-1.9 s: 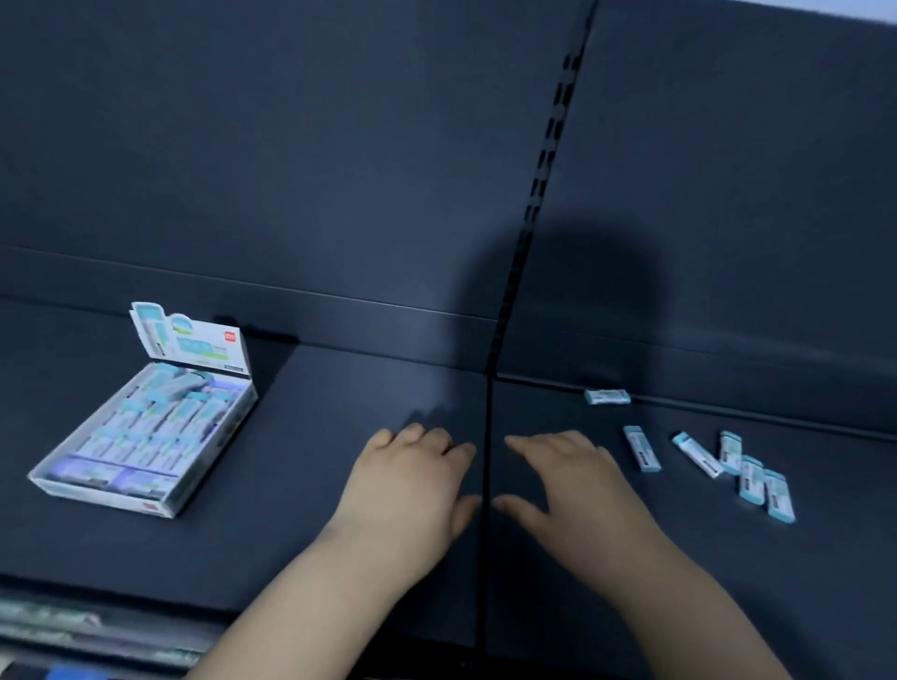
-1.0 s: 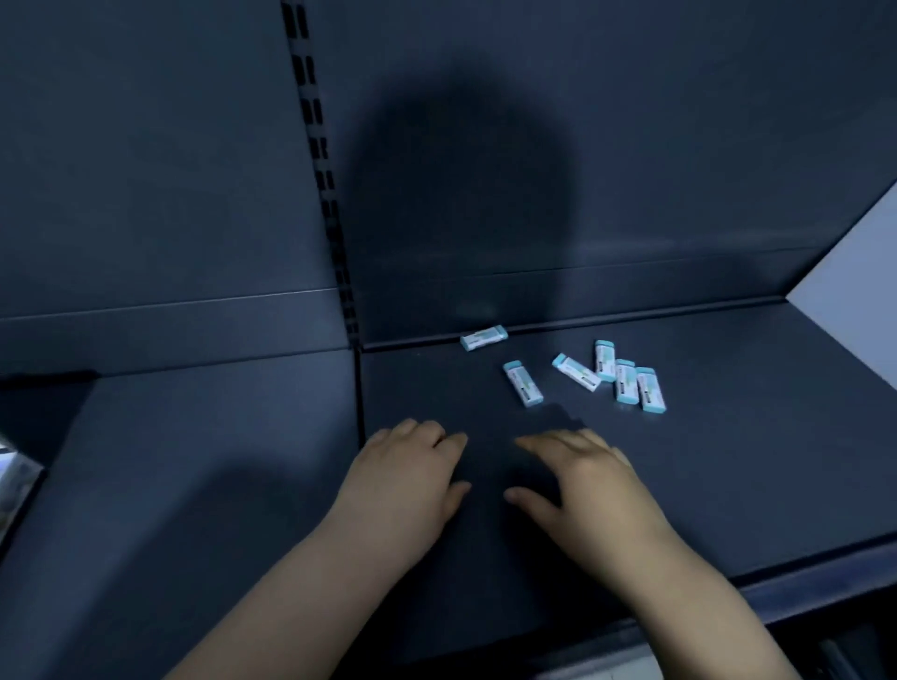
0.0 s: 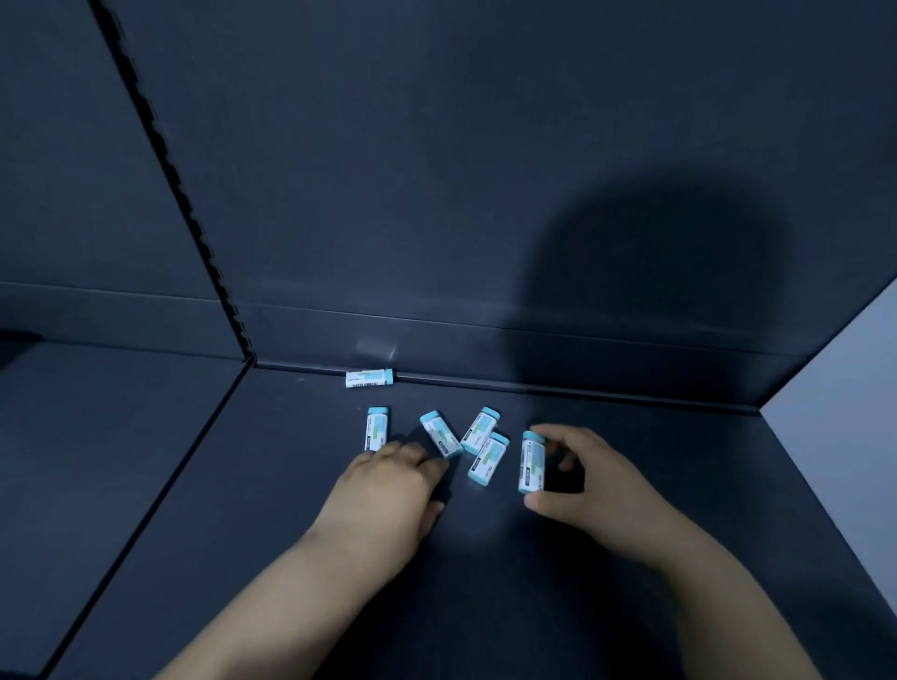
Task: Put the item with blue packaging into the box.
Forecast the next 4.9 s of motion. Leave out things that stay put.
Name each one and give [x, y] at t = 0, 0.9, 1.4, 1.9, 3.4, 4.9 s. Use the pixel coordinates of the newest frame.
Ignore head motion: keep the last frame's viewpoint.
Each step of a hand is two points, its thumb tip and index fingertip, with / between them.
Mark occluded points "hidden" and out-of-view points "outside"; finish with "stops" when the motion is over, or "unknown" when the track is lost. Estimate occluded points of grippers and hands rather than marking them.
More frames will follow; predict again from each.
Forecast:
blue and white eraser: [531, 463] [501, 482] [515, 496] [520, 502] outside outside
blue and white eraser: [488, 458] [457, 486] [446, 491] [451, 494] outside outside
left hand: [454, 480]/[462, 432] [462, 512]/[478, 450] [451, 525]/[457, 469] [459, 526]/[470, 440] outside outside
right hand: [524, 498]/[523, 431] [494, 507]/[494, 458] [501, 522]/[516, 446] [507, 521]/[505, 454] outside outside

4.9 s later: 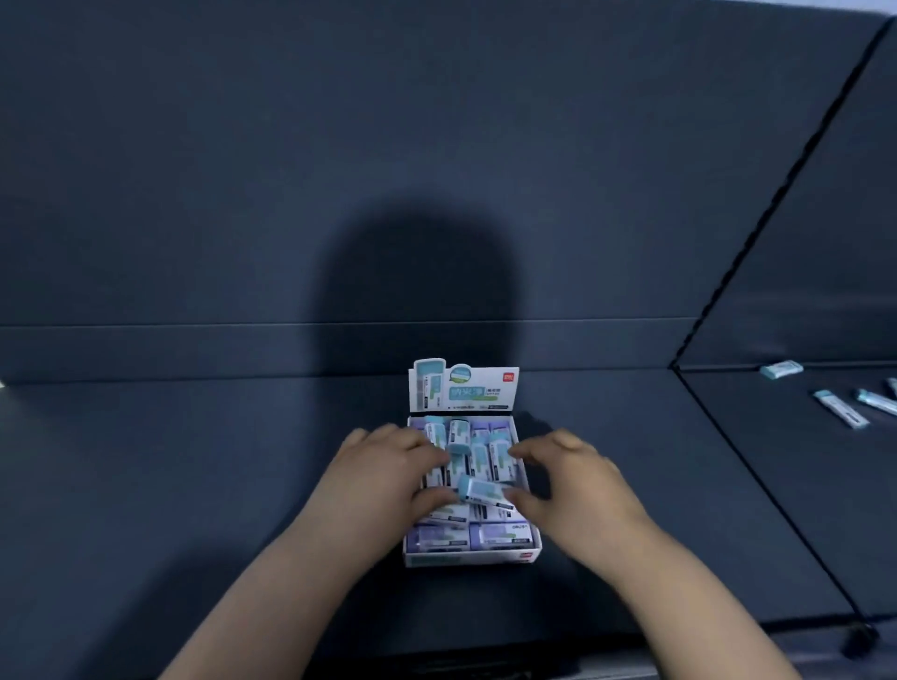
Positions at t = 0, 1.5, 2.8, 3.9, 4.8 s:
blue and white eraser: [486, 492] [504, 494] stops
blue and white eraser: [891, 386] [891, 386] outside outside outside
blue and white eraser: [876, 401] [876, 401] [893, 406] outside outside
left hand: [469, 481]/[467, 432] [847, 457]/[816, 404] outside/[859, 369] outside outside
right hand: [503, 481]/[503, 437] [886, 479]/[862, 437] outside/[887, 365] outside outside

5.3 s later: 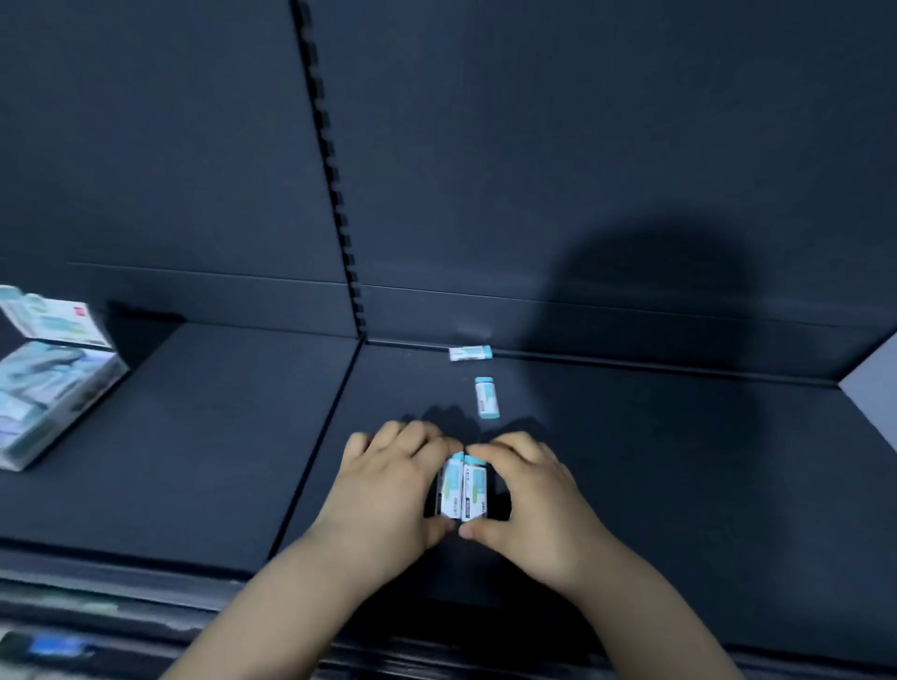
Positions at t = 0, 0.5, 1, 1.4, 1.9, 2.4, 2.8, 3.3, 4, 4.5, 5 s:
blue and white eraser: [475, 489] [103, 507] [108, 463] [7, 430] outside [21, 379] [27, 380] stops
blue and white eraser: [453, 487] [104, 508] [95, 478] outside outside outside outside outside stops
left hand: [458, 547]/[466, 459] [101, 584]/[121, 472] [74, 545]/[109, 455] outside outside outside outside/[9, 328] [257, 412]/[277, 353] [353, 431]/[369, 377] [422, 381]/[436, 346] [458, 355]/[471, 328]
right hand: [452, 521]/[456, 435] [85, 536]/[115, 436] [71, 495]/[113, 407] outside/[10, 376] outside outside/[24, 332] outside/[40, 337] [268, 433]/[313, 378] [400, 453]/[435, 402] [472, 416]/[493, 366] [459, 409]/[474, 365]

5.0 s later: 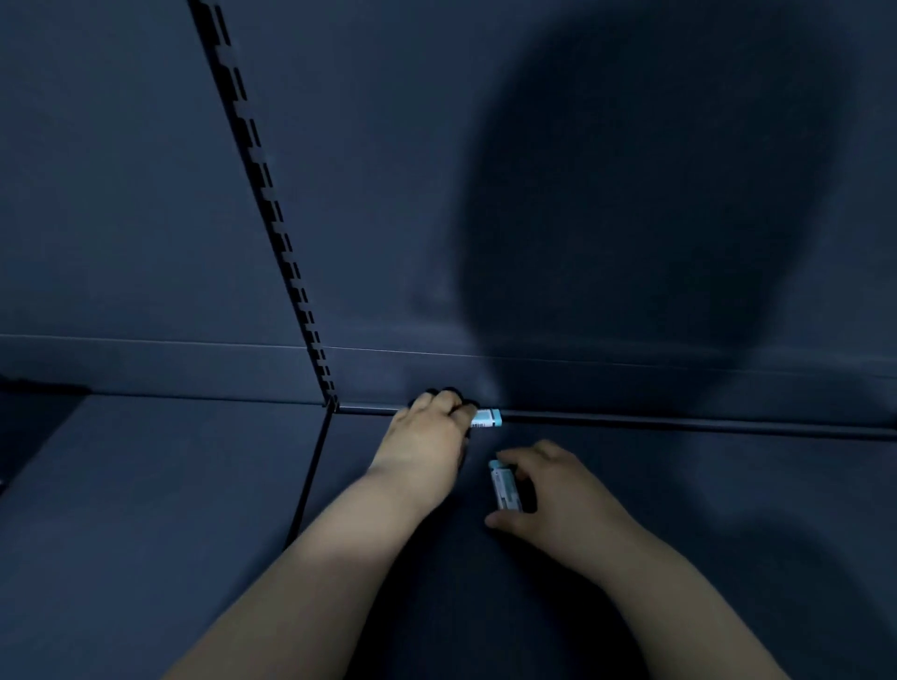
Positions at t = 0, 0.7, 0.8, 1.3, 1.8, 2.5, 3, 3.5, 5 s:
blue and white eraser: [505, 485] [523, 527] [526, 529] [528, 541] [525, 562] [526, 586] [511, 590] [234, 637] outside
blue and white eraser: [484, 418] [464, 554] [477, 561] [492, 560] [491, 570] [482, 607] [478, 590] [207, 638] outside
left hand: [465, 427]/[478, 388] [467, 555]/[465, 546] [475, 529]/[488, 522] [512, 601]/[502, 493] [507, 595]/[504, 508] [503, 568]/[473, 501] [496, 610]/[491, 506] outside/[253, 578] outside
right hand: [475, 514]/[487, 443] [499, 570]/[511, 492] [503, 575]/[514, 495] [513, 588]/[512, 497] [518, 604]/[508, 505] [519, 630]/[503, 521] [506, 626]/[486, 541] outside/[239, 564] outside

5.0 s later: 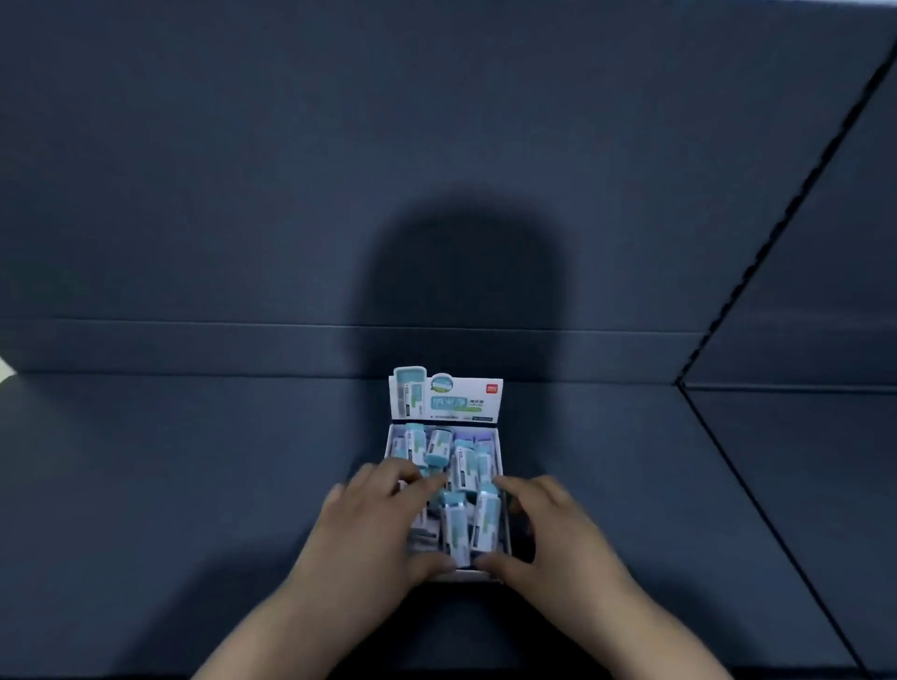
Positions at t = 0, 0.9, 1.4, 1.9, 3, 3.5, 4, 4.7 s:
blue and white eraser: [486, 519] [471, 532] stops
blue and white eraser: [455, 530] [438, 537] stops
blue and white eraser: [415, 444] [415, 444] [409, 445] [417, 445] [401, 475] [399, 453] [396, 446] [398, 433]
blue and white eraser: [439, 447] [439, 447] [439, 447] [436, 443] [421, 488] [422, 486] [423, 491] [441, 490]
left hand: [470, 548]/[460, 458] [357, 461]/[403, 424] [361, 450]/[411, 414] [411, 445]/[428, 403] [355, 468]/[409, 423] [384, 448]/[412, 410] [386, 427]/[404, 389] [382, 463]/[442, 407]
right hand: [471, 549]/[487, 459] [463, 464]/[469, 423] [439, 444]/[434, 414] [425, 445]/[427, 424] [423, 507]/[424, 449] [412, 503]/[420, 436] [400, 521]/[409, 432] [419, 526]/[433, 448]

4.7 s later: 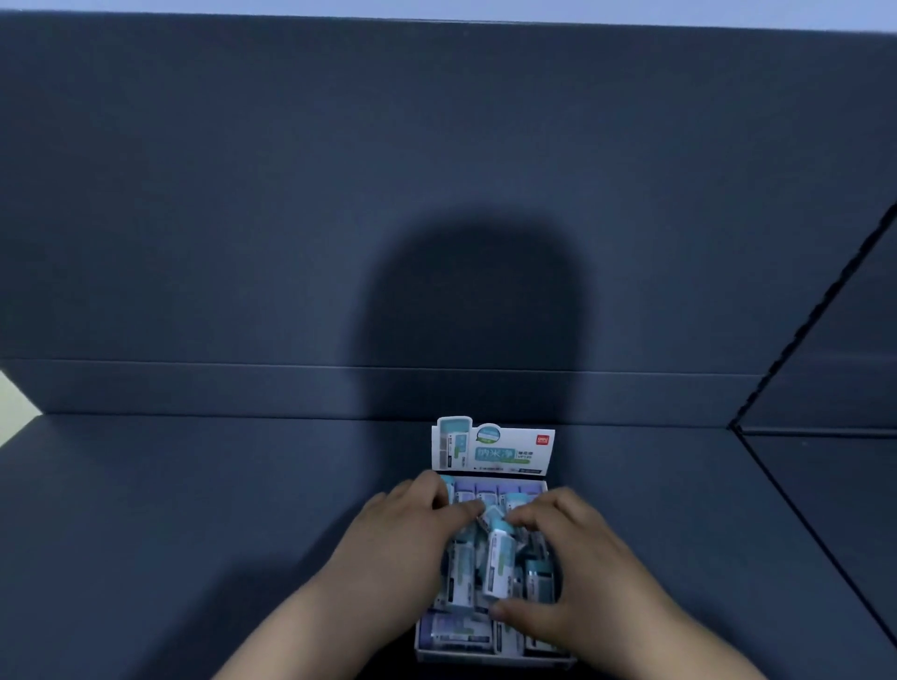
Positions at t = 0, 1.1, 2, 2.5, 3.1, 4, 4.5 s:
blue and white eraser: [499, 559] [502, 541] [557, 544] [569, 564] [538, 564] [525, 527] [479, 503]
left hand: [430, 526]/[493, 461] [438, 517]/[486, 458] [440, 547]/[492, 485] [449, 539]/[502, 477] [426, 567]/[456, 519] [466, 589]/[464, 540] [455, 587]/[456, 555]
right hand: [482, 608]/[489, 512] [483, 590]/[496, 499] [538, 593]/[558, 523] [545, 618]/[568, 543] [518, 618]/[529, 512] [526, 545]/[517, 478] [469, 525]/[470, 457]

